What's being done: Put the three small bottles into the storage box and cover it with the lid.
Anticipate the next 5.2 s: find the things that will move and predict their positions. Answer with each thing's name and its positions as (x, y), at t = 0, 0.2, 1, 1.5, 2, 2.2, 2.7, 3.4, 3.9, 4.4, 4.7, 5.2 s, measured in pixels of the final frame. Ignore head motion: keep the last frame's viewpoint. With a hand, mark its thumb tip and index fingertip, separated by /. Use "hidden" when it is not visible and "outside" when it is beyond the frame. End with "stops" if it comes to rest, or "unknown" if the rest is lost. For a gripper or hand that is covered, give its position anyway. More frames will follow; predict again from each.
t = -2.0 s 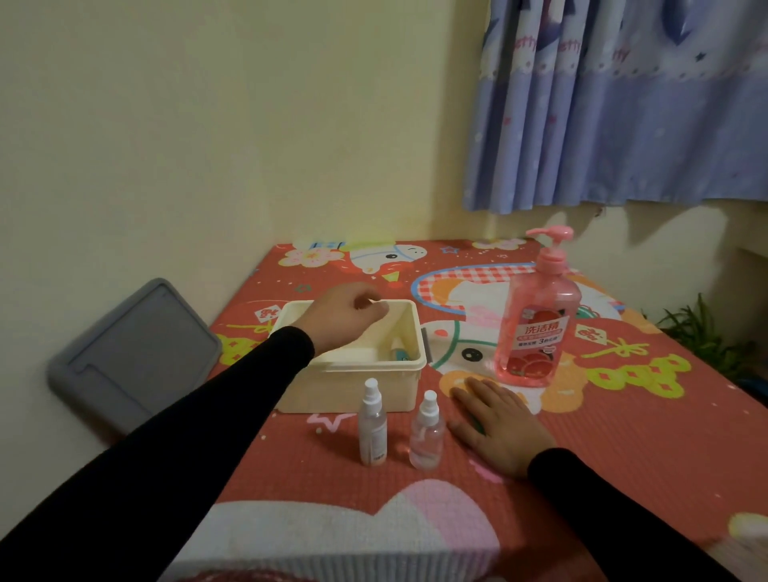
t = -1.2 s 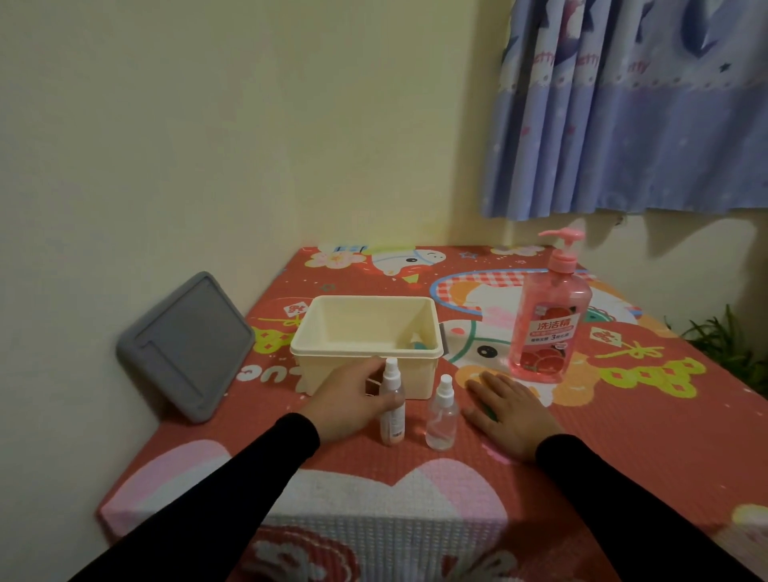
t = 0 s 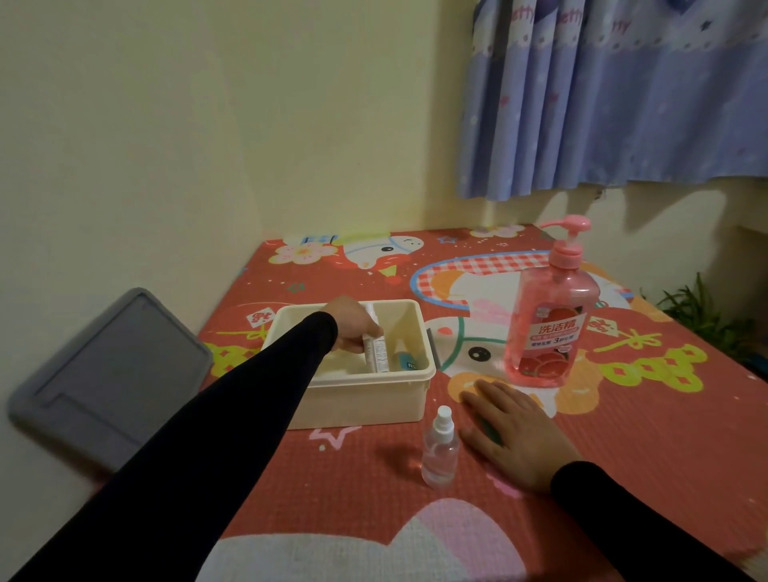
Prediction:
small clear spray bottle: (440, 451) (440, 451) (440, 451) (440, 451) (441, 450) (440, 448) (377, 305) (353, 348) (352, 362) stops
left hand: (379, 335)/(373, 331) (383, 340)/(378, 337) (380, 333)/(373, 339) (418, 365)/(432, 351) (464, 459)/(452, 428) (461, 444)/(447, 426) (386, 292)/(375, 269) (363, 342)/(354, 335) (360, 357)/(354, 355) (364, 340)/(352, 343) (360, 304)/(348, 300) (268, 323)/(258, 314)

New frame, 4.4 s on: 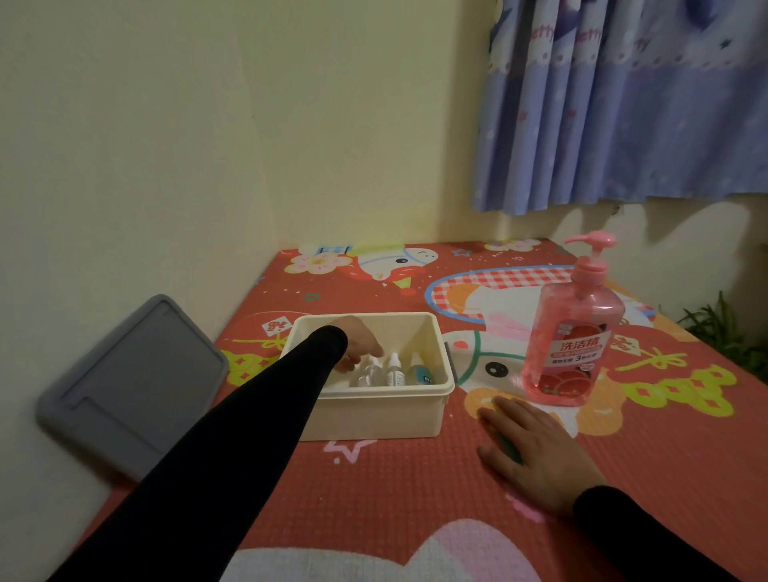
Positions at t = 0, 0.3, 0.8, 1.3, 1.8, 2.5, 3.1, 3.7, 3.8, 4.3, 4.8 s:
gray plastic lid: (133, 384) (133, 384) (133, 384) (133, 384) (141, 393) (249, 285) (362, 314) (361, 337) (359, 341) (368, 348) (366, 349)
left hand: (381, 352)/(368, 355) (378, 316)/(366, 312) (288, 333)/(277, 324) (165, 426)/(141, 439) (125, 465)/(115, 464) (199, 345)/(213, 331) (275, 326)/(290, 303) (274, 356)/(300, 330) (271, 361)/(297, 337) (281, 355)/(289, 327) (322, 327)/(314, 303)
right hand: (488, 446)/(479, 399) (484, 446)/(480, 400) (480, 449)/(482, 406) (457, 460)/(461, 413) (436, 463)/(442, 417) (476, 348)/(472, 337) (447, 307)/(431, 306) (425, 331)/(427, 351) (422, 340)/(421, 351) (430, 353)/(428, 361) (401, 328)/(420, 300)

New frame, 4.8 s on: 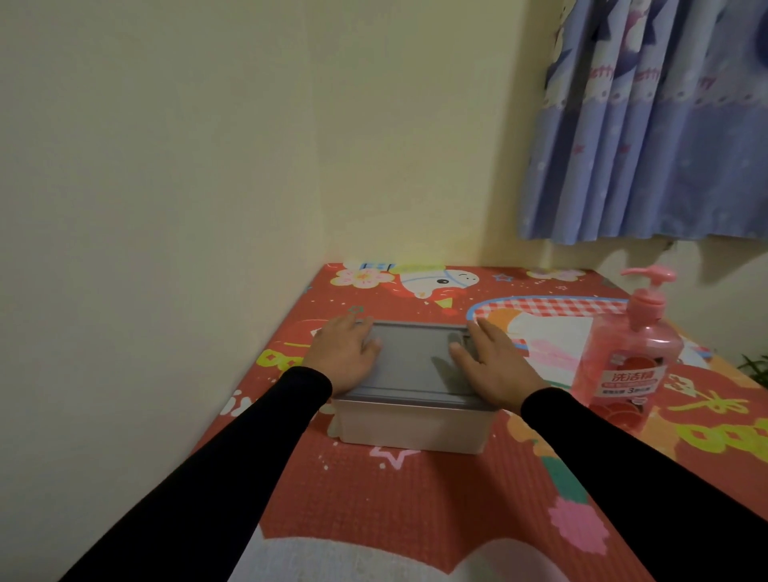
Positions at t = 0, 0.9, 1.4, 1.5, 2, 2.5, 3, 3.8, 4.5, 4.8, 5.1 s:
gray plastic lid: (414, 361) (415, 363) (414, 363) (415, 364) (417, 364) (414, 364) (416, 364) (416, 320) (418, 303) stops
cream plastic storage box: (413, 415) (413, 415) (413, 415) (413, 415) (413, 415) (413, 415) (415, 419) (415, 359) (417, 340) stops
left hand: (377, 336)/(369, 313) (370, 336)/(357, 317) (360, 343)/(336, 370) (359, 341)/(337, 364) (358, 340)/(347, 359) (356, 336)/(344, 359) (378, 420)/(360, 369) (386, 373)/(373, 332) (389, 357)/(373, 337) (387, 370)/(377, 356) (418, 377)/(395, 351)
right hand: (452, 343)/(470, 319) (460, 347)/(470, 331) (458, 353)/(486, 381) (458, 353)/(484, 379) (459, 350)/(477, 365) (457, 349)/(475, 368) (452, 431)/(474, 365) (444, 371)/(471, 319) (444, 358)/(463, 326) (466, 371)/(487, 353) (505, 402)/(521, 384)

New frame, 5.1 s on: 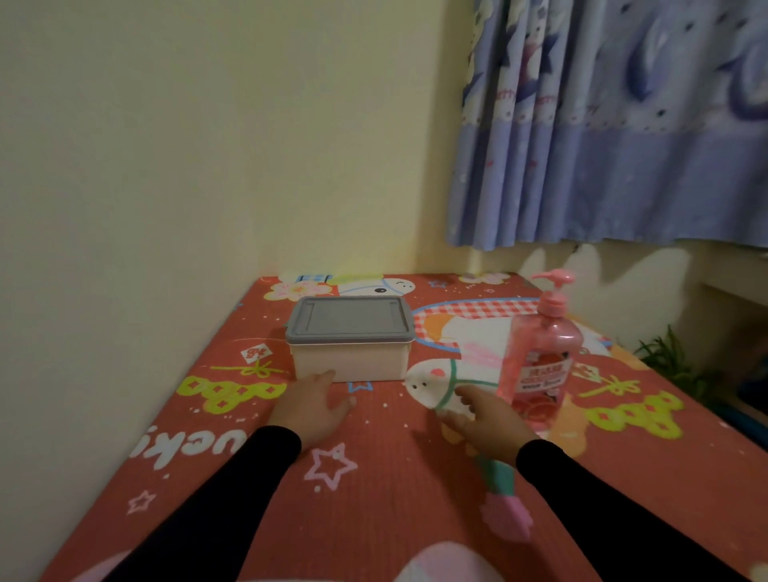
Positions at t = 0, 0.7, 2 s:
pink dish soap pump bottle: (540, 362) (543, 362) (457, 315)
left hand: (354, 391)/(331, 366) (360, 410)/(343, 388) (360, 411)/(344, 387)
right hand: (439, 408)/(455, 388) (502, 371)/(574, 349) (425, 324)/(479, 307)

